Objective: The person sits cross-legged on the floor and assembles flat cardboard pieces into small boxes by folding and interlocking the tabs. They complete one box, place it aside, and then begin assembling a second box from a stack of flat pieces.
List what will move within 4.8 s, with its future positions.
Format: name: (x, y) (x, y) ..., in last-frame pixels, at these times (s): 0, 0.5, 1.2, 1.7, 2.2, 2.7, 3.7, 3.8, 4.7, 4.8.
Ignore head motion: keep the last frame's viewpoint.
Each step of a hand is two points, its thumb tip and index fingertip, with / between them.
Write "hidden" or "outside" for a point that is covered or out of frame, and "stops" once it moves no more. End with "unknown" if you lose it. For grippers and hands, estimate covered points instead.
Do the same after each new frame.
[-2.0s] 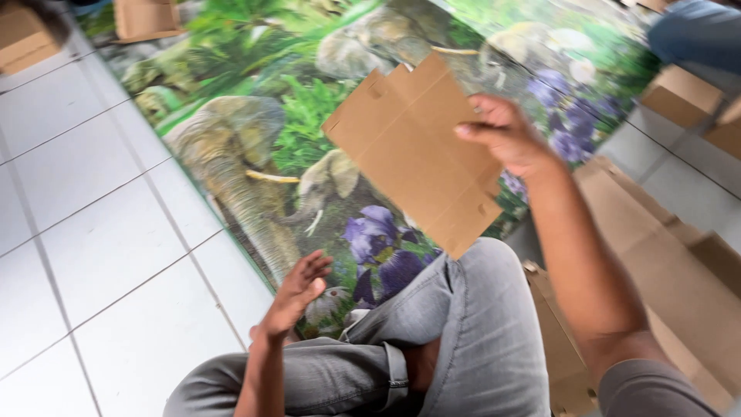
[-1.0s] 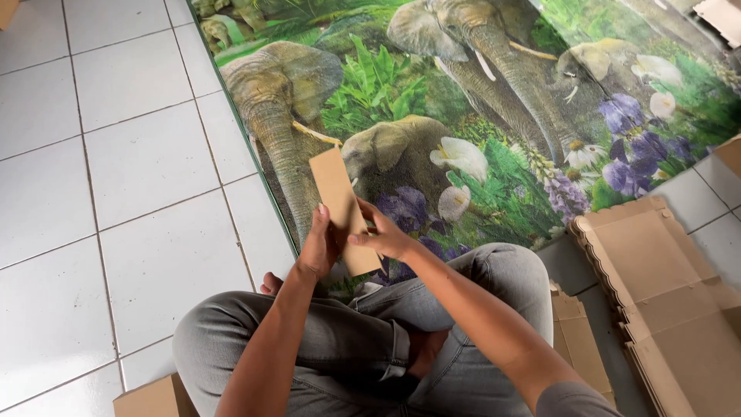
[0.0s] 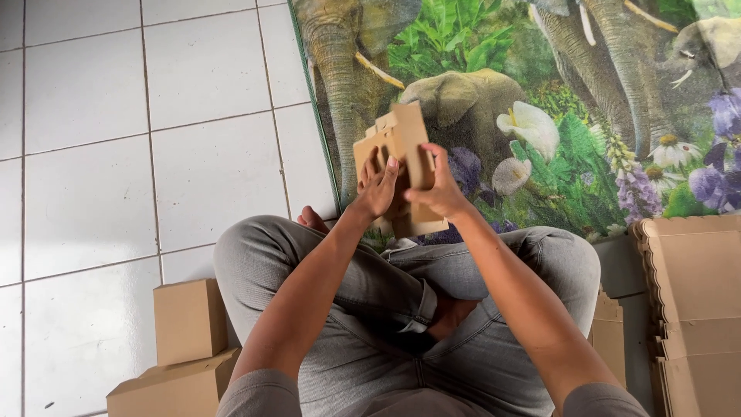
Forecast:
brown cardboard box blank with scalloped edge: (399, 166) (405, 146) (412, 152) (406, 135) (423, 154) (433, 52) (395, 139) (399, 137) (398, 151) (401, 154)
left hand: (396, 151)/(401, 158) (402, 168)/(358, 144) (485, 251)/(531, 251) (378, 165)/(399, 177) (398, 197)/(377, 157) (377, 64)/(390, 27) (373, 186)/(382, 176) (374, 181)/(377, 175) (373, 189)/(338, 165) (375, 192)/(338, 164)
right hand: (404, 199)/(421, 147) (456, 164)/(448, 144) (454, 160)/(453, 156) (421, 160)/(422, 151) (416, 170)/(405, 168) (454, 148)/(450, 144) (447, 199)/(440, 175) (442, 190)/(447, 177) (429, 188)/(435, 188) (430, 195)/(437, 194)

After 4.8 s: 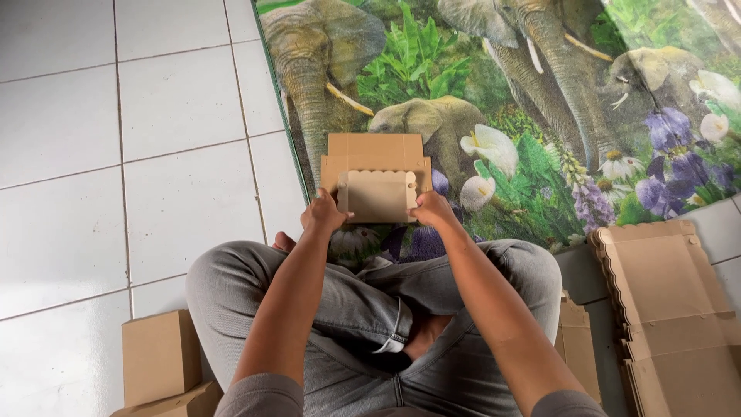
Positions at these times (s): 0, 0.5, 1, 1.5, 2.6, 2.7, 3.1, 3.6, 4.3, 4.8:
left hand: (353, 215)/(316, 190) (355, 217)/(361, 196) stops
right hand: (406, 215)/(413, 214) (406, 217)/(399, 210) (387, 239)/(364, 225) (368, 234)/(352, 228) (443, 223)/(414, 217) (445, 224)/(414, 219) (438, 225)/(403, 220) (406, 224)/(375, 222) (365, 231)/(373, 229) (410, 226)/(379, 224)

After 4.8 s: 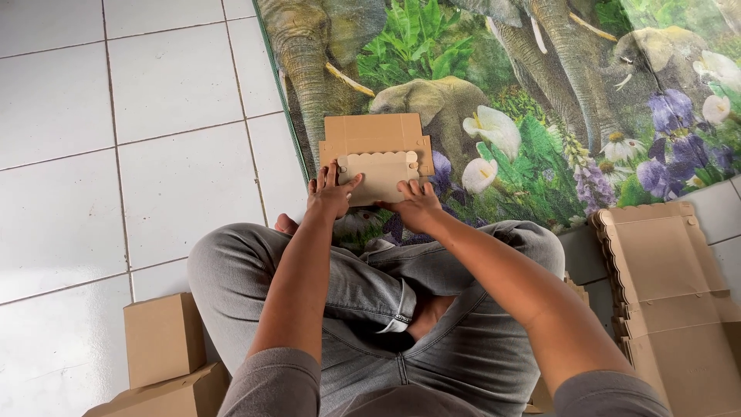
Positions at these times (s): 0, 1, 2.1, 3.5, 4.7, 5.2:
left hand: (351, 194)/(359, 175) (353, 192)/(360, 174) (367, 205)/(365, 181) (386, 211)/(393, 187) (389, 218)/(398, 196) (388, 215)/(396, 196)
right hand: (413, 207)/(381, 206) (422, 203)/(389, 200) (426, 188)/(413, 173) (417, 184)/(410, 171) (425, 203)/(406, 186) (425, 217)/(407, 196)

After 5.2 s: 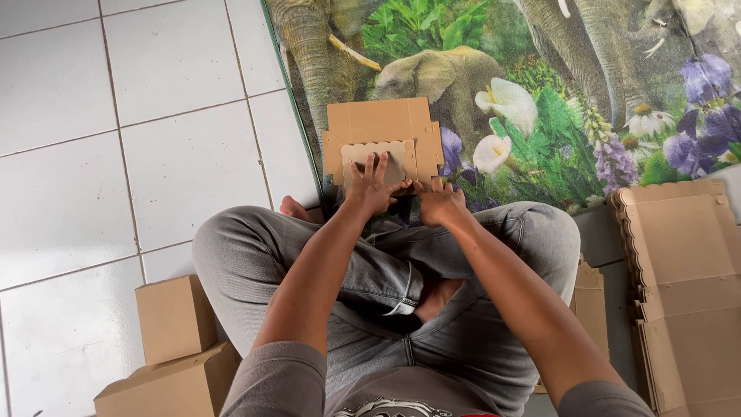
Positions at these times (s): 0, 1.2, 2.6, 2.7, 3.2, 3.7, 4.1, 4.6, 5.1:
left hand: (396, 200)/(404, 180) (395, 200)/(403, 182) (396, 198)/(406, 179) (395, 200)/(407, 177) (384, 198)/(355, 173) (383, 205)/(375, 182) (370, 196)/(363, 171) (365, 194)/(355, 172) (356, 195)/(358, 177)
right hand: (434, 203)/(416, 181) (425, 179)/(412, 153) (424, 207)/(417, 190) (421, 207)/(418, 193) (420, 215)/(416, 191) (404, 208)/(406, 201) (388, 222)/(373, 211) (387, 220)/(373, 205) (390, 220)/(367, 193)

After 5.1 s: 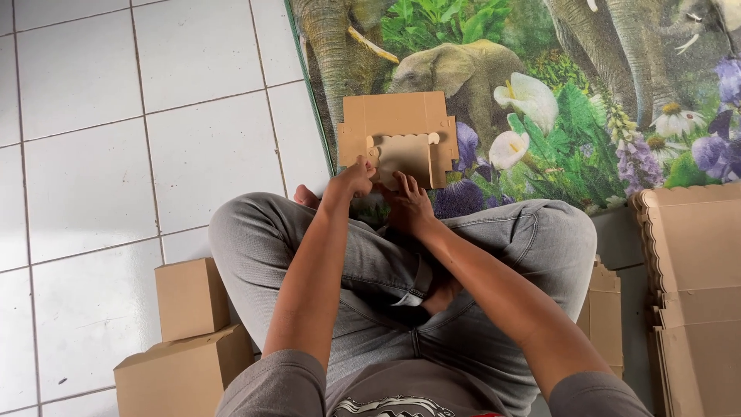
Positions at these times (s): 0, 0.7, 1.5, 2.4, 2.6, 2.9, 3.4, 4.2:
left hand: (366, 185)/(368, 167) (366, 205)/(369, 183) (356, 167)/(352, 174) (352, 202)/(364, 180) (352, 200)/(363, 188) (373, 192)/(375, 193) (393, 175)/(402, 169) (382, 185)/(368, 146)
right hand: (398, 211)/(376, 183) (384, 213)/(378, 200) (387, 213)/(385, 202) (385, 214)/(369, 193) (385, 213)/(369, 194) (385, 218)/(387, 199) (405, 185)/(403, 183) (416, 165)/(412, 144)

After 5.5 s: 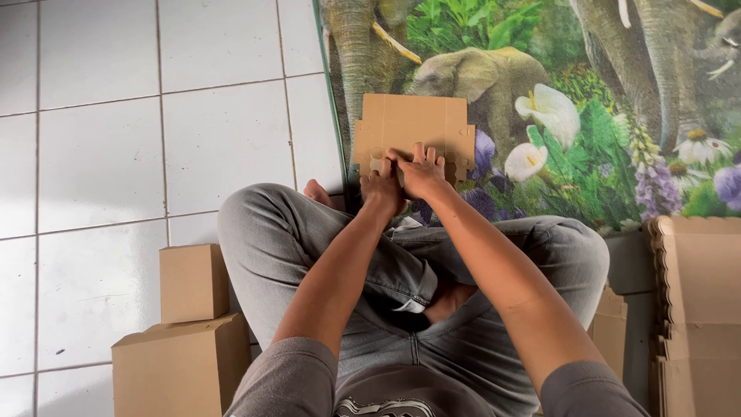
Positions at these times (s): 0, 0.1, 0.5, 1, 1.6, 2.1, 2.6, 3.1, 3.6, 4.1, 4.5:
left hand: (405, 202)/(395, 170) (406, 200)/(395, 169) (403, 196)/(394, 169) (410, 193)/(393, 162) (407, 190)/(389, 154) (411, 200)/(395, 158) (412, 200)/(395, 160) (409, 199)/(394, 175) (413, 198)/(389, 138) (396, 166)/(382, 141) (410, 168)/(396, 146)
right hand: (405, 183)/(394, 157) (402, 175)/(396, 162) (408, 166)/(395, 158) (434, 176)/(409, 151) (465, 192)/(452, 159) (464, 186)/(452, 151) (440, 186)/(430, 153) (400, 172)/(382, 147) (469, 175)/(476, 138) (451, 184)/(455, 173) (444, 181)/(448, 179)

